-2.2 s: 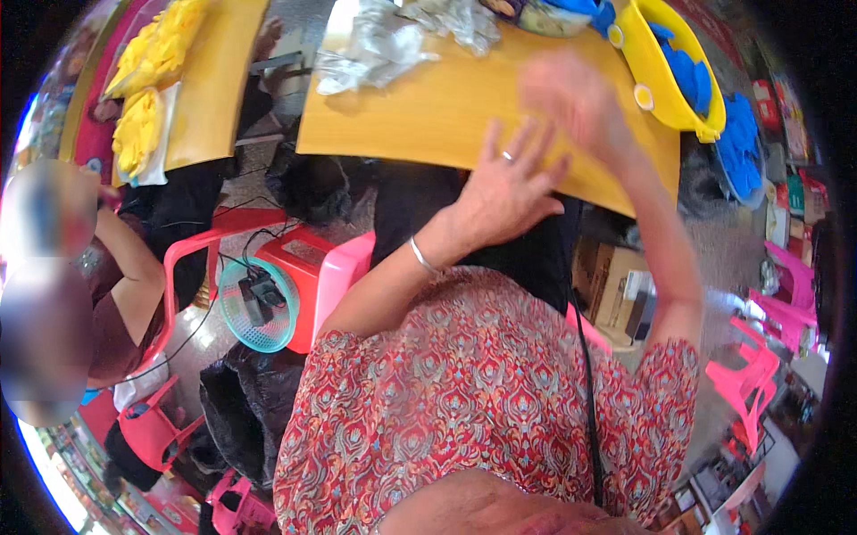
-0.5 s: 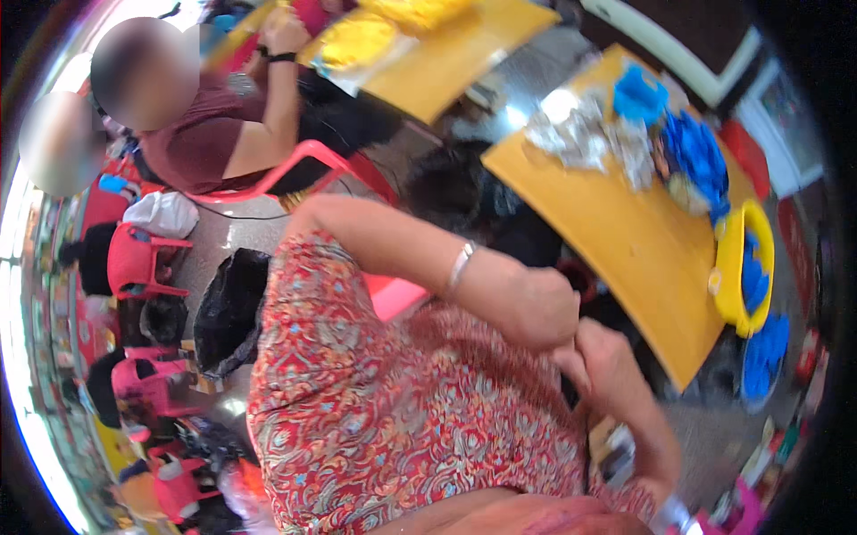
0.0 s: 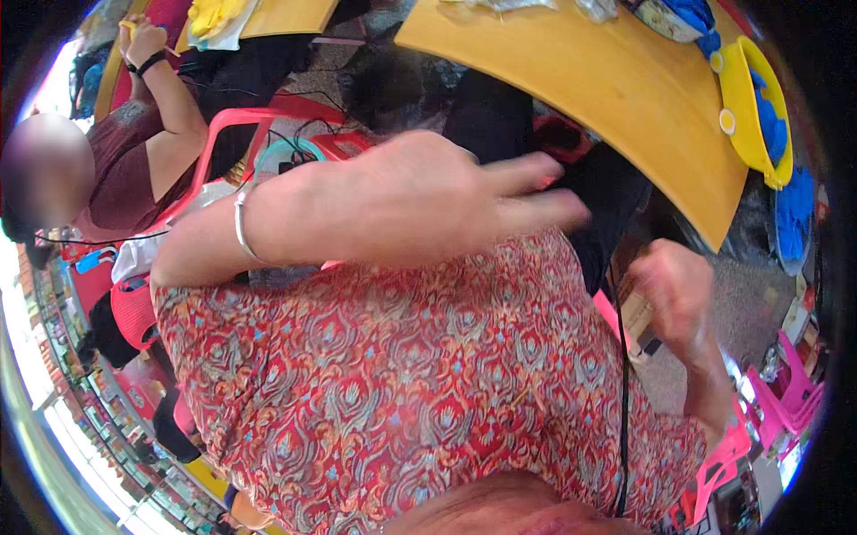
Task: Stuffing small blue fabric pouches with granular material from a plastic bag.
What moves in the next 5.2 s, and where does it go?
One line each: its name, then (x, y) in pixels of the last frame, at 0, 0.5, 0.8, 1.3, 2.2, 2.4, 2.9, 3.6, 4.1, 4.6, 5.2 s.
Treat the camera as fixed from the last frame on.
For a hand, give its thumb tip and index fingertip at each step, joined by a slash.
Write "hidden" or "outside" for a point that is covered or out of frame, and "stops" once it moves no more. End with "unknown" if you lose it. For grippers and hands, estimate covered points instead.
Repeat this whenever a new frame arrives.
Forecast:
left hand: (491, 241)/(559, 223) (515, 289)/(539, 275) (526, 308)/(541, 294) (519, 342)/(538, 331) (495, 338)/(520, 322) (490, 340)/(516, 324) (516, 203)/(576, 203) (513, 283)/(530, 261) (523, 159)/(471, 140) (526, 74)/(528, 90) (542, 119)/(519, 104)
right hand: (623, 285)/(640, 277) (544, 246)/(550, 234) (553, 295)/(569, 257) (557, 335)/(573, 304) (523, 270)/(524, 248) (534, 284)/(532, 265) (602, 194)/(604, 177) (526, 321)/(571, 293) (663, 224)/(655, 233) (598, 222)/(603, 223) (587, 215)/(598, 217)

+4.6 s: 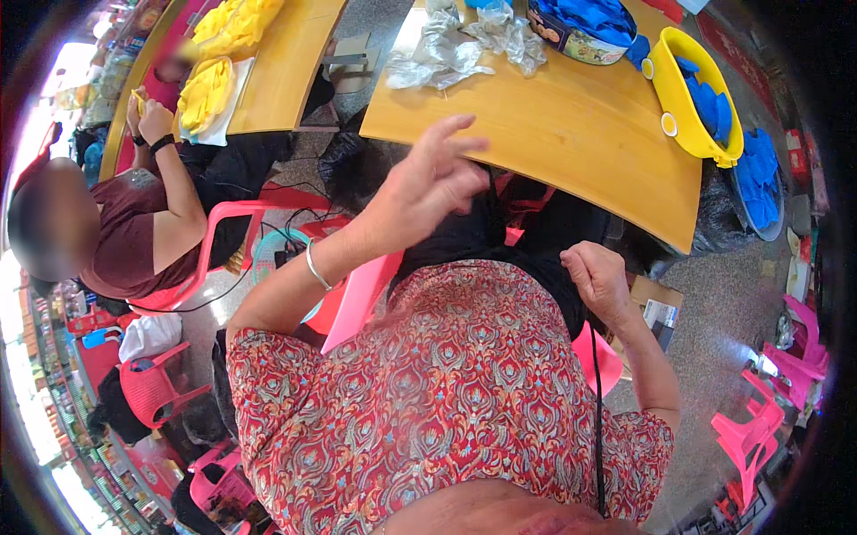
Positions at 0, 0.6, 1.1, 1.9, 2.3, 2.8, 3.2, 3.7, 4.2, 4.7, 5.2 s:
small clear plastic bag of granules: hidden hidden hidden (466, 56) (466, 56) (463, 50) (475, 68) (520, 127) (570, 120) (568, 120) (598, 120)
left hand: (467, 148)/(472, 161) (486, 184)/(467, 175) (484, 201)/(482, 113) (486, 239)/(496, 205) (485, 213)/(483, 197) (484, 186)/(489, 186) (454, 96)/(500, 103) (508, 110)/(520, 101) (544, 129)/(557, 125) (554, 123)/(558, 113) (545, 125)/(545, 117)
right hand: (563, 260)/(568, 260) (554, 257)/(564, 255) (545, 255)/(560, 256) (489, 97)/(495, 86) (465, 74)/(470, 66) (459, 64)/(462, 58) (493, 75)/(487, 63) (571, 123)/(561, 111) (578, 107)/(573, 106) (599, 122)/(594, 119) (608, 106)/(618, 94)

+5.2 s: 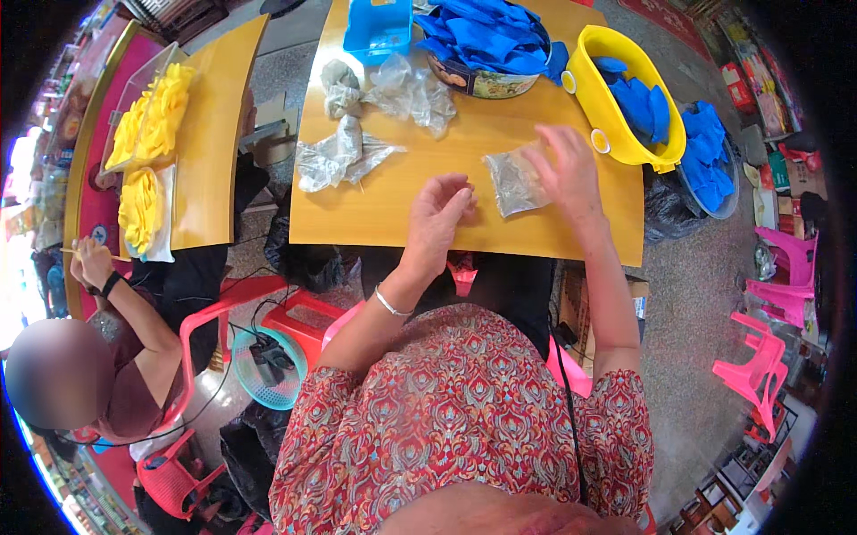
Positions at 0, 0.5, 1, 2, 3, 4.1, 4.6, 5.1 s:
small clear plastic bag of granules: (518, 182) (521, 181) (521, 181) (521, 181) (521, 181) (509, 195) (496, 233) (495, 240)
small blue fabric pouch: hidden (510, 51) (476, 181) (477, 226) (460, 210) (432, 188) (441, 193) (450, 197)
left hand: (466, 192)/(465, 179) (461, 207)/(465, 198) (436, 180)/(456, 175) (463, 222)/(471, 216) (450, 206)/(462, 198) (412, 187)/(427, 176) (422, 187)/(441, 183) (431, 193)/(446, 189)
right hand: (530, 147)/(539, 130) (499, 53)/(503, 45) (496, 192)/(486, 175) (497, 203)/(483, 198) (475, 224)/(473, 212) (503, 192)/(511, 164) (498, 219)/(491, 199) (492, 224)/(486, 207)

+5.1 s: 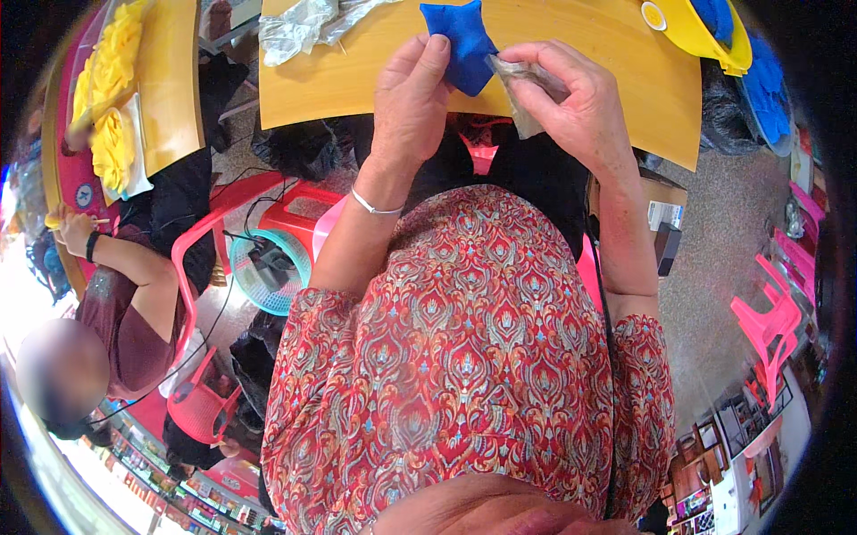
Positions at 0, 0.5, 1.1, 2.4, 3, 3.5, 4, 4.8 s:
small clear plastic bag of granules: (529, 94) (530, 91) (537, 89) (524, 109) (514, 106) (524, 140) stops
left hand: (433, 41)/(455, 37) (439, 43)/(459, 43) (428, 38)/(455, 35) (427, 33)/(454, 36) (442, 43)/(464, 48) (444, 52)/(459, 48) (432, 52)/(447, 47) (470, 64)/(460, 37)
right hand: (520, 79)/(511, 57) (520, 77)/(512, 55) (525, 76)/(514, 54) (512, 106)/(497, 74) (506, 111)/(482, 73) (503, 128)/(480, 85) (507, 125)/(481, 85) (512, 125)/(486, 59)

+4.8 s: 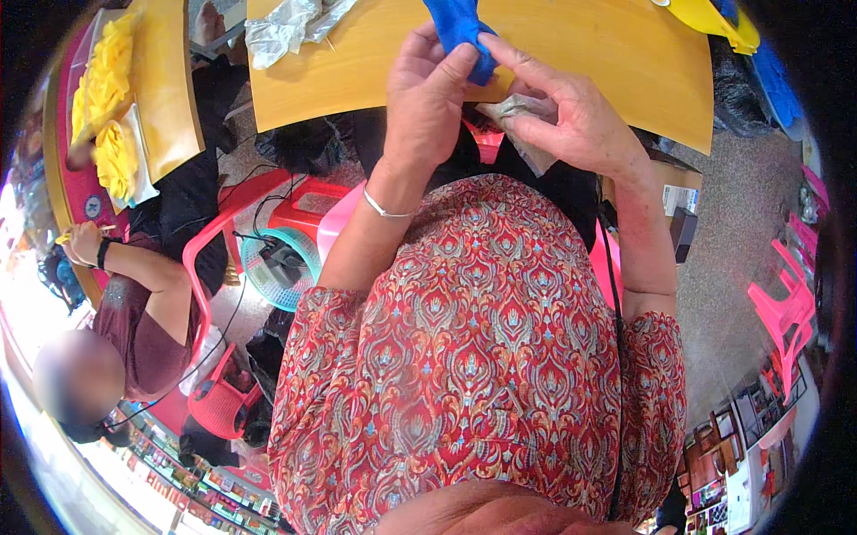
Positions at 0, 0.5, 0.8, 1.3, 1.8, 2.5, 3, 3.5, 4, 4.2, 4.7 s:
small clear plastic bag of granules: (528, 127) (539, 118) (564, 92) (537, 95) (535, 86) (539, 80) (552, 80) (551, 75) (554, 93) (545, 85) (545, 97)
small blue fabric pouch: (462, 32) (451, 42) (468, 43) (477, 44) (485, 33) (502, 41) (495, 38) (519, 31) (523, 50) (504, 49) (499, 62)
left hand: (465, 49)/(453, 22) (433, 40)/(448, 28) (446, 40)/(458, 30) (461, 44)/(470, 35) (490, 62)/(466, 44) (502, 77)/(497, 74) (508, 68)/(499, 67) (513, 68)/(511, 64) (505, 40)/(512, 26) (492, 49)/(509, 39) (505, 68)/(523, 55)
right hand: (516, 111)/(482, 43) (528, 115)/(491, 61) (547, 84)/(530, 36) (518, 86)/(503, 61) (528, 79)/(520, 37) (518, 78)/(524, 48) (544, 68)/(533, 34) (525, 66)/(533, 39) (529, 65)/(536, 45) (527, 54)/(544, 33) (528, 96)/(515, 63)

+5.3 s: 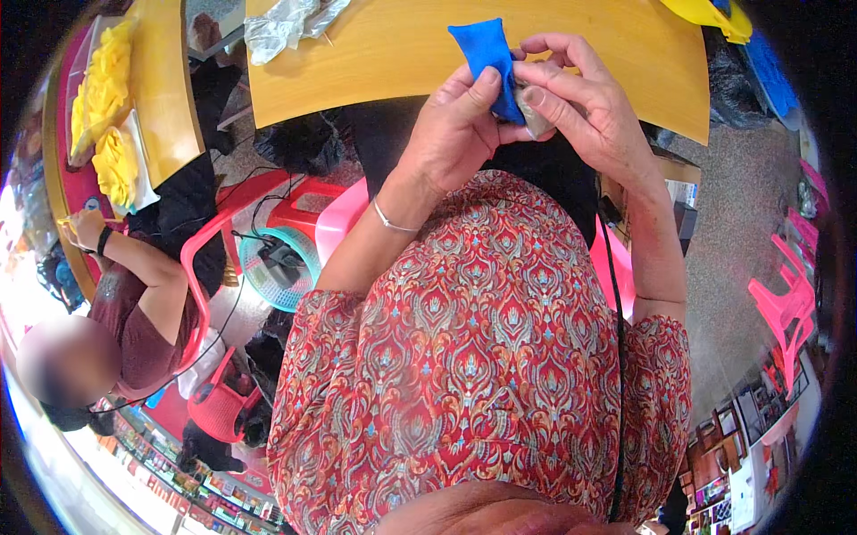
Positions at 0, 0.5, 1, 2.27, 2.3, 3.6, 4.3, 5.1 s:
small clear plastic bag of granules: (536, 107) (549, 97) (532, 88) (528, 81) (526, 82) (557, 121) (562, 118) (526, 109)
small blue fabric pouch: (490, 67) (502, 77) (479, 63) (466, 58) (465, 58) (513, 83) (523, 87) (490, 81)
left hand: (488, 68)/(518, 61) (519, 93)/(528, 81) (499, 80)/(517, 70) (502, 82)/(529, 62) (498, 84)/(527, 64) (526, 113)/(557, 108) (548, 123)/(560, 124) (482, 76)/(545, 81)
right hand: (530, 94)/(517, 66) (531, 77)/(535, 52) (525, 91)/(522, 57) (520, 128)/(524, 51) (521, 134)/(522, 58) (563, 107)/(557, 74) (540, 101)/(539, 81) (541, 128)/(525, 101)

